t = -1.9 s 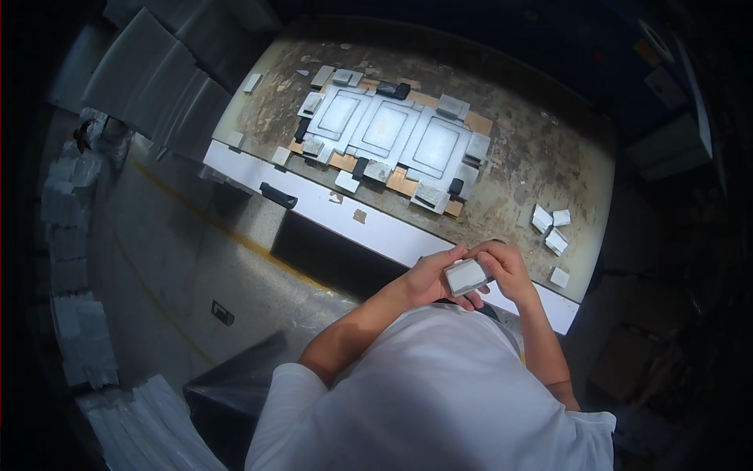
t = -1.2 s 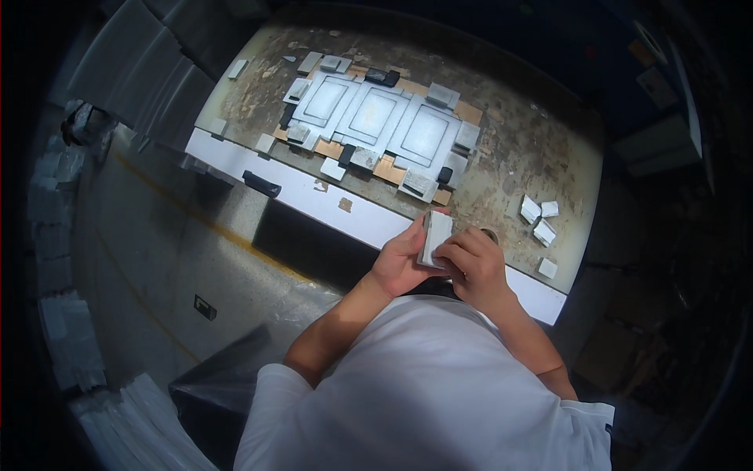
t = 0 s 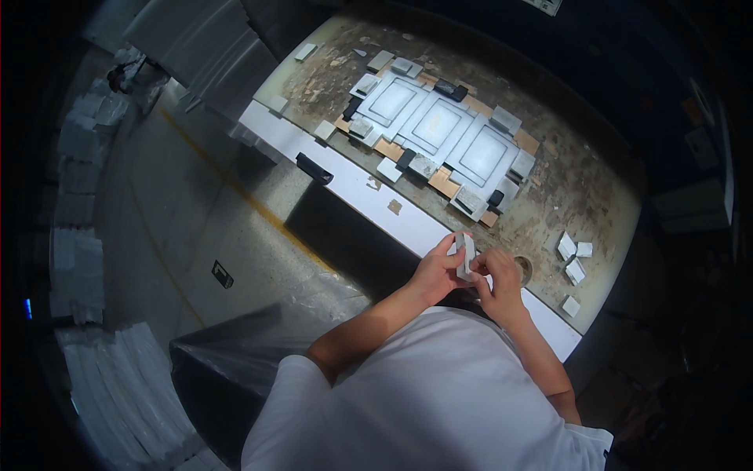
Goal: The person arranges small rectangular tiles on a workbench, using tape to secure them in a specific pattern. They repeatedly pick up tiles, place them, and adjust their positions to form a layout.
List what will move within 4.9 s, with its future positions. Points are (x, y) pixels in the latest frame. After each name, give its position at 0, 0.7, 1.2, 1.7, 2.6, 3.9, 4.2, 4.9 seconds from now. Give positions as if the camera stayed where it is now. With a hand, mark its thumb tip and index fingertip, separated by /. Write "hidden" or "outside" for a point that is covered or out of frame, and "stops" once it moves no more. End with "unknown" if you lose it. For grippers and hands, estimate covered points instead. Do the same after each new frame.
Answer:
white foam tile: (464, 256) (464, 259) (462, 250) (448, 248) (443, 256) (434, 204) stops
white tape backing paper: hidden hidden hidden hidden hidden (514, 241) (508, 252) (503, 252)
left hand: (463, 247)/(470, 236) (467, 255)/(469, 236) (452, 240)/(463, 224) (453, 257)/(448, 222) (445, 258)/(447, 231) (422, 212)/(437, 194) (425, 207)/(440, 195) (428, 204)/(442, 193)
right hand: (474, 274)/(482, 270) (474, 275)/(479, 271) (473, 269)/(473, 263) (462, 270)/(464, 265) (458, 268)/(462, 264) (516, 248)/(516, 252) (510, 258)/(510, 261) (504, 257)/(505, 261)

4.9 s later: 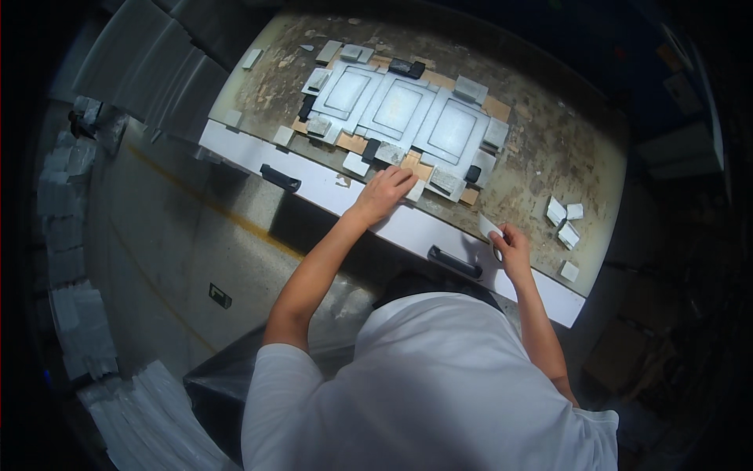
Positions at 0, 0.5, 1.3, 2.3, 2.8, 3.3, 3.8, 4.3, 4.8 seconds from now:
white foam tile: (568, 235) (568, 235) (568, 235) (568, 235) (568, 235) (568, 235) (565, 232) (523, 248) (477, 207)
left hand: (403, 192)/(415, 178) (404, 201)/(417, 181) (426, 175)/(435, 158) (309, 130)/(302, 132) (304, 131)/(295, 134) (284, 126)/(279, 122) (489, 240)/(494, 228) (529, 226)/(531, 248) (466, 182)/(494, 194)
right hand: (491, 233)/(493, 237) (486, 235)/(489, 239) (504, 206)/(498, 205) (499, 211)/(498, 199) (487, 216)/(490, 196) (499, 230)/(504, 217) (563, 241)/(579, 240) (524, 245)/(527, 236) (517, 212)/(517, 205)

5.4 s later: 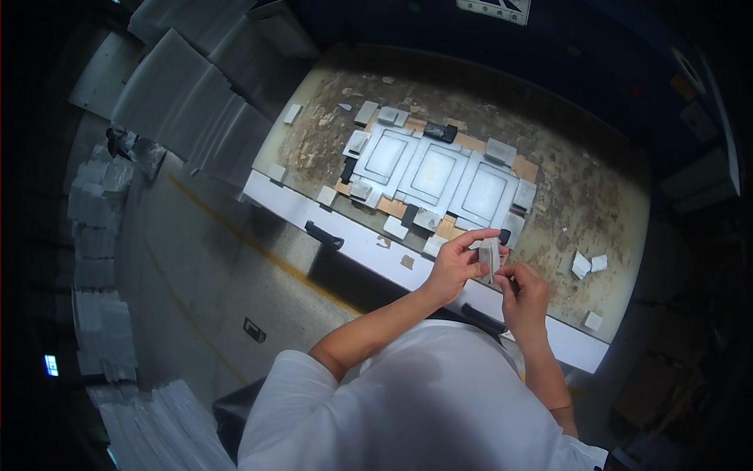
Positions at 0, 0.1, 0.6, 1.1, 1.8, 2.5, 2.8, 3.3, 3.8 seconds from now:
white foam tile: (489, 258) (486, 255) (472, 254) (480, 252) (487, 256) (453, 234) (409, 119) (430, 115) (432, 118)
white tape backing paper: hidden hidden hidden hidden hidden (483, 228) (520, 221) (507, 241) (516, 252)
left hand: (491, 267)/(496, 232) (491, 272)/(492, 229) (471, 257)/(477, 230) (476, 250)/(487, 231) (481, 264)/(491, 234) (445, 219)/(473, 224) (410, 139)/(420, 114) (425, 128)/(439, 110) (428, 126)/(441, 114)
right hand: (499, 277)/(504, 276) (497, 275)/(501, 274) (484, 269)/(486, 268) (489, 273)/(493, 271) (498, 277)/(499, 273) (491, 226)/(495, 229) (523, 224)/(523, 232) (508, 243)/(510, 250) (514, 250)/(516, 257)

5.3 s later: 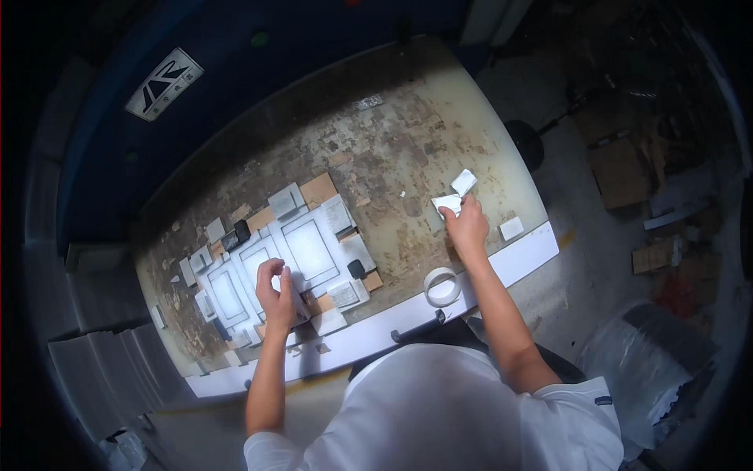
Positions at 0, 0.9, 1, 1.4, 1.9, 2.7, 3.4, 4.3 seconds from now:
white foam tile: (448, 206) (456, 252) (453, 251) (427, 249) (408, 259) (375, 281) (314, 160) (315, 165)
white tape backing paper: hidden hidden hidden hidden hidden (389, 255) (454, 244) (448, 238)
left hand: (285, 270)/(282, 264) (443, 238)/(461, 237) (438, 242)/(457, 232) (416, 243)/(426, 226) (411, 254)/(409, 236) (366, 264)/(389, 255) (312, 176)/(317, 149) (318, 178)/(319, 153)
right hand: (443, 210)/(462, 205) (456, 241)/(452, 241) (456, 229)/(453, 230) (437, 257)/(437, 254) (424, 267)/(423, 267) (396, 248)/(400, 242) (463, 242)/(459, 238) (456, 233)/(452, 231)

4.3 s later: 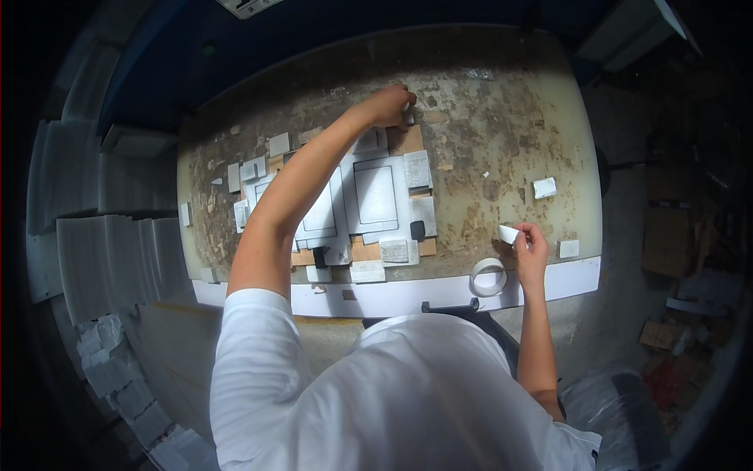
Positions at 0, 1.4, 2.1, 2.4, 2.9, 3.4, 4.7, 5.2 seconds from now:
white foam tile: (544, 187) (544, 187) (516, 222) (480, 285) (409, 321) (360, 334) (399, 328) (438, 305)
white tape backing paper: (509, 234) (539, 251) (523, 248) hidden hidden hidden hidden hidden
left hand: (403, 128)/(412, 104) (424, 92)/(413, 88) (507, 195)/(500, 205) (470, 265)/(487, 271) (400, 307)/(419, 285) (375, 333)/(364, 301) (398, 324)/(404, 297) (443, 311)/(438, 281)
right hand: (519, 232)/(516, 229) (544, 231)/(544, 240) (516, 223)/(515, 212) (479, 266)/(471, 267) (433, 315)/(428, 313) (388, 334)/(387, 335) (423, 311)/(425, 306) (481, 246)/(476, 248)

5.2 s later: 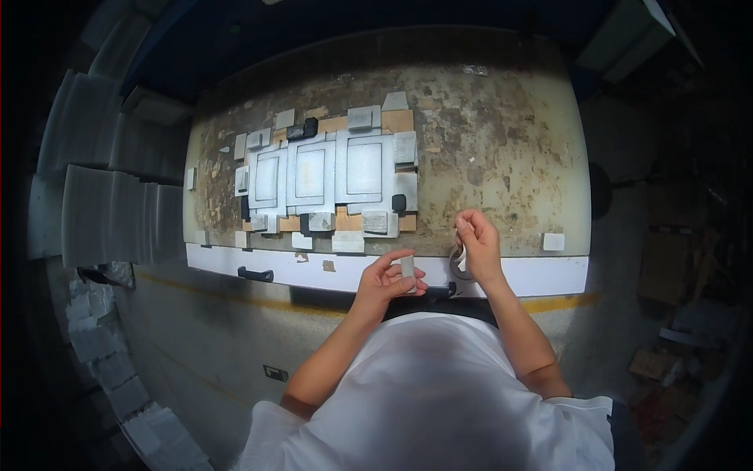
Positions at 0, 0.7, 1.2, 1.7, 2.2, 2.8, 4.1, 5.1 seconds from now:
white foam tile: (408, 272) (433, 251) (454, 164) (424, 124) (423, 126) (424, 127) (410, 129) (410, 129)
roll of tape: (464, 265) (464, 265) (464, 265) (464, 265) (464, 265) (464, 265) (463, 291) (362, 314)
left hand: (414, 282)/(413, 254) (433, 272)/(423, 234) (425, 268)/(413, 237) (417, 274)/(401, 248) (422, 276)/(405, 249) (411, 283)/(395, 261) (393, 326)/(386, 302) (303, 303)/(310, 297)
right hand: (458, 221)/(454, 223) (434, 257)/(444, 255) (459, 166)/(466, 175) (426, 126)/(435, 131) (423, 130)/(442, 132) (426, 130)/(438, 131) (470, 289)/(471, 286) (366, 312)/(372, 313)

